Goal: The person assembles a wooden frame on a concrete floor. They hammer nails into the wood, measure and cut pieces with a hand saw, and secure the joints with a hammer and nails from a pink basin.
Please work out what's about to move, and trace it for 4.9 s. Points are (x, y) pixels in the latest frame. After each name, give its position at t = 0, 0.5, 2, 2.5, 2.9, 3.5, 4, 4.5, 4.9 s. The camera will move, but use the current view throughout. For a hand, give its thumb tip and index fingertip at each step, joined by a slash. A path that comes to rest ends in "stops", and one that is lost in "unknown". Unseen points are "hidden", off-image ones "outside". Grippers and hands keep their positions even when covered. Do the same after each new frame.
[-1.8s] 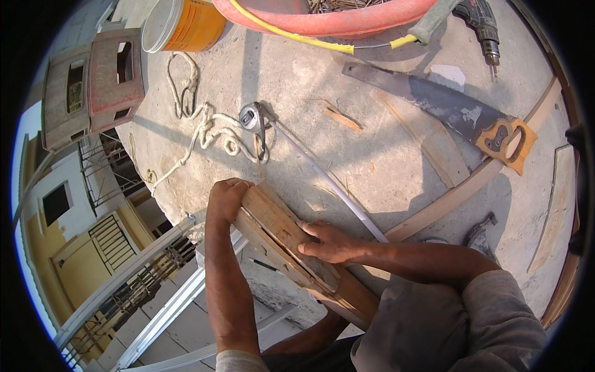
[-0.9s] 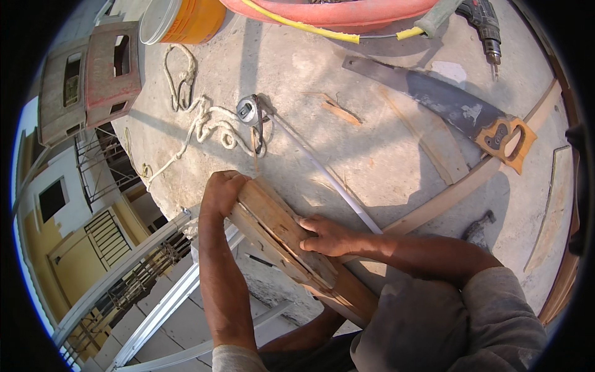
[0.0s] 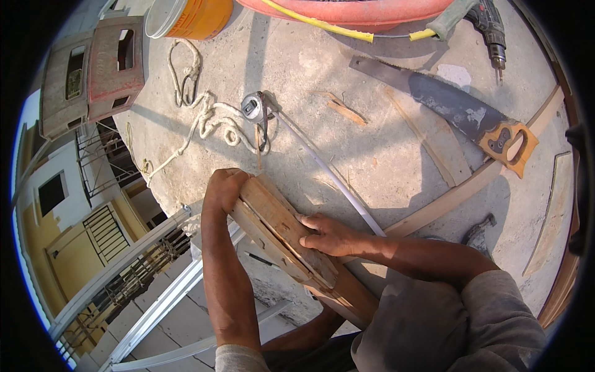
short wooden board: (287, 227) (288, 227) (291, 225) (286, 218) (298, 222) (291, 211) (283, 209) (288, 227) (296, 237)
left hand: (243, 176)/(250, 182) (246, 173)/(250, 180) (226, 156)/(247, 164) (244, 200)/(228, 181) (282, 225)/(263, 196) (278, 215)/(258, 186) (257, 170)/(258, 170) (252, 174)/(254, 170) (290, 200)/(284, 190)
right hand: (302, 241)/(301, 219) (303, 242)/(302, 220) (319, 241)/(309, 221) (307, 249)/(318, 222) (306, 248)/(326, 221) (300, 231)/(317, 213) (294, 228)/(309, 216) (311, 231)/(297, 217) (315, 221)/(303, 207)

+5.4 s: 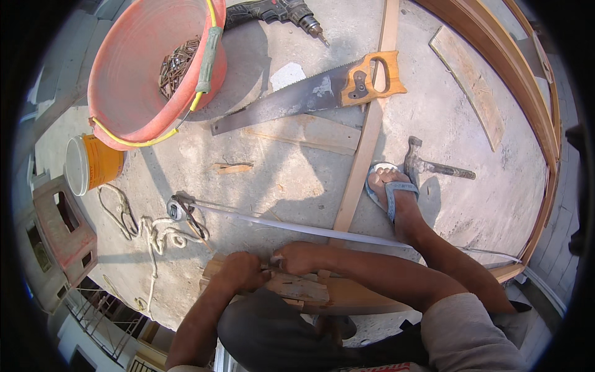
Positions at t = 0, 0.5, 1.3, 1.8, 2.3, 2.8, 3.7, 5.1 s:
short wooden board: (271, 281) (275, 274) (263, 273) (266, 276) (265, 270) (263, 272) (264, 275) (277, 282)
left hand: (270, 276)/(253, 277) (272, 272)/(266, 263) (278, 272)/(275, 268) (283, 274)/(279, 271) (280, 269)/(275, 266) (279, 272)/(276, 269) (285, 276)/(279, 273) (271, 271)/(266, 271)
right hand: (282, 267)/(276, 263) (406, 180)/(400, 168) (206, 55)/(210, 54) (205, 52)/(208, 48) (187, 31)/(189, 30) (209, 40)/(210, 38) (210, 57)/(211, 58) (303, 258)/(305, 255)

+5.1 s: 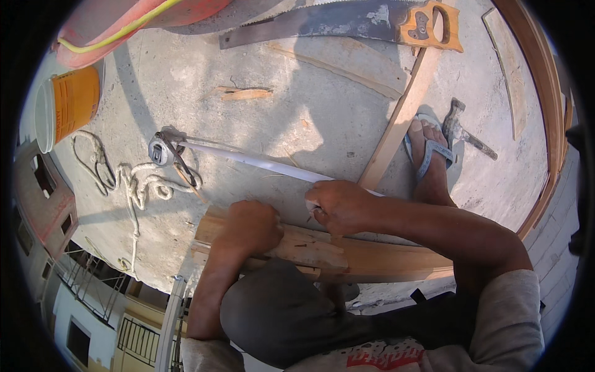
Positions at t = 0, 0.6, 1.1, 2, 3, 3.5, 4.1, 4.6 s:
claw hammer: (467, 136) (467, 136) (467, 136) (467, 136) (476, 124) (354, 214) (350, 212) (384, 119)
metal nail: (310, 215) (284, 214) (285, 219) (290, 219) stops
left hand: (277, 228)/(269, 227) (275, 229)/(270, 222) (275, 226)/(271, 224) (286, 225)/(267, 219) (291, 223)/(279, 220) (291, 225)/(276, 218) (291, 225)/(272, 220) (293, 229)/(272, 221)
right hand: (319, 215)/(320, 211) (294, 226)/(296, 224) (286, 223)/(291, 222) (298, 231)/(294, 217) (481, 135)/(484, 129) (350, 226)/(359, 218) (344, 229)/(352, 226) (381, 142)/(387, 145)

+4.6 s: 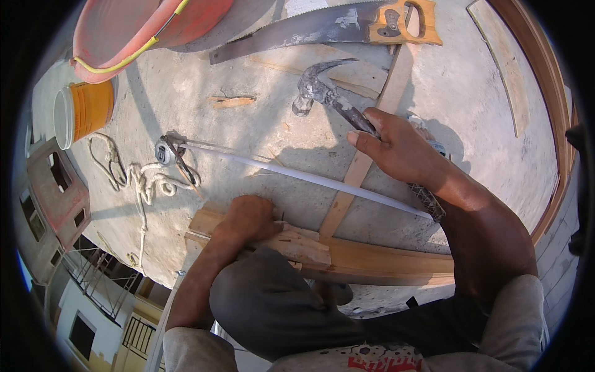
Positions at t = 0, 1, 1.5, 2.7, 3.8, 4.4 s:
claw hammer: (354, 116) (387, 88) (364, 79) (336, 203) (332, 217) (342, 205)
silver tape measure: (166, 151) (125, 144) (128, 138) stops
left hand: (284, 227)/(265, 220) (271, 237)/(268, 223) (279, 240)/(266, 225) stops
right hand: (357, 139)/(366, 143) (236, 55)/(235, 43) (369, 66)/(374, 41) (331, 208)/(344, 222) (323, 213)/(332, 228) (333, 210)/(338, 224)

